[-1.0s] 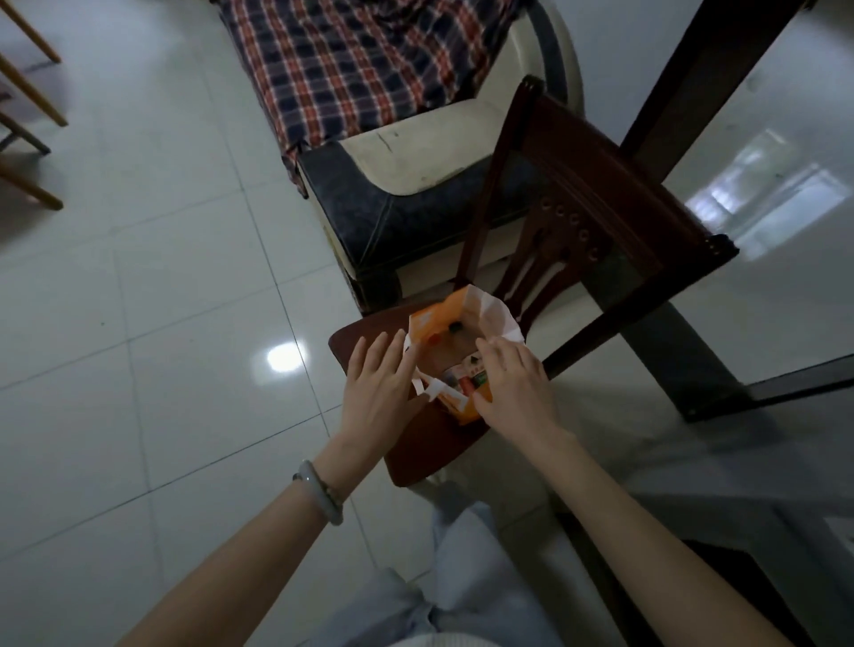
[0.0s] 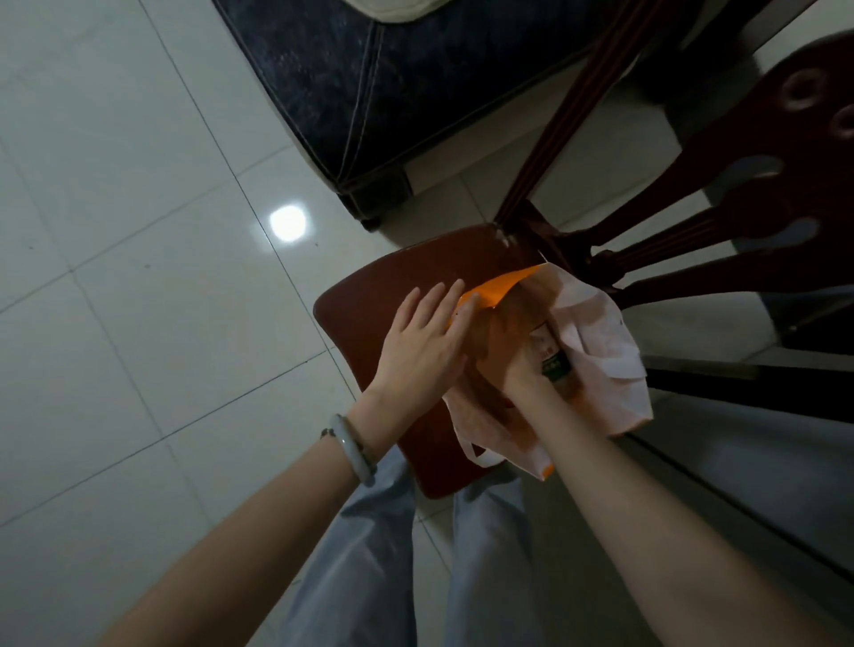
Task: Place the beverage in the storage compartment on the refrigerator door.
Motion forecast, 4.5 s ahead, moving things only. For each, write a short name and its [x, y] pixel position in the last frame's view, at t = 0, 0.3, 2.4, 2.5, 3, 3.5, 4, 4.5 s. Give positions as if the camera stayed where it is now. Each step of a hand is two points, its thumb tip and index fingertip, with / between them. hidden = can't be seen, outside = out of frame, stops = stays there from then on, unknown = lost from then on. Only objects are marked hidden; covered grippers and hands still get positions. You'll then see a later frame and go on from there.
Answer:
red-capped water bottle: hidden hidden [690, 338] [680, 339] [653, 365] [804, 563] outside outside
green-capped water bottle: [546, 350] [546, 350] [519, 336] [520, 337] [512, 346] [580, 465] outside outside
left hand: [461, 354]/[470, 294] [443, 343]/[456, 297] [542, 347]/[522, 343] [543, 352]/[537, 361] [566, 413]/[524, 363] outside unknown
right hand: [471, 349]/[494, 311] [480, 359]/[500, 330] [687, 374]/[769, 287] [683, 376]/[767, 286] [706, 476]/[850, 342] unknown

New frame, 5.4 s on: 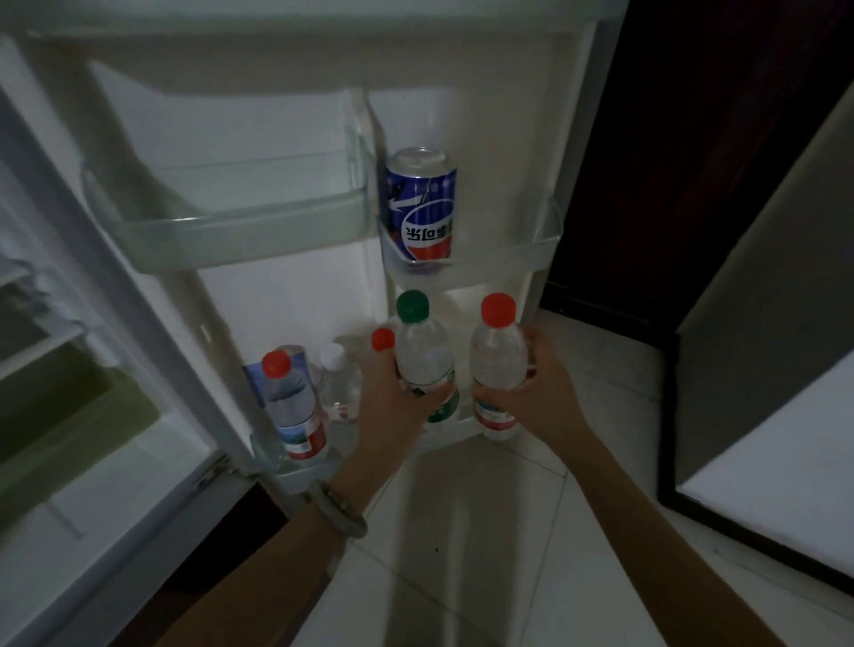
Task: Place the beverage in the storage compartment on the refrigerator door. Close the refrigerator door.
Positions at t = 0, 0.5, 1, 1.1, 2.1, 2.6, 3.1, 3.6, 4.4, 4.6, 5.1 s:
red-capped water bottle: [498, 367] [465, 373] [448, 378] [445, 378] [430, 381] [430, 381] [430, 381] hidden hidden hidden hidden
green-capped water bottle: [426, 360] [418, 387] [404, 392] [401, 392] [384, 387] [384, 387] [384, 387] hidden hidden hidden hidden
dark red refrigerator door: [347, 213] [347, 213] [347, 213] [347, 213] [347, 213] [347, 213] [373, 325] [112, 556] outside outside outside
left hand: [455, 382]/[418, 347] [459, 374]/[447, 366] [457, 379]/[415, 365] [457, 380]/[415, 363] [491, 435]/[481, 399] [490, 500]/[481, 455] outside/[431, 626] outside unknown
right hand: [471, 388]/[503, 331] [469, 368]/[482, 335] [458, 371]/[476, 342] [459, 374]/[473, 338] [533, 410]/[520, 362] [565, 501]/[552, 438] outside/[645, 584] outside outside outside outside

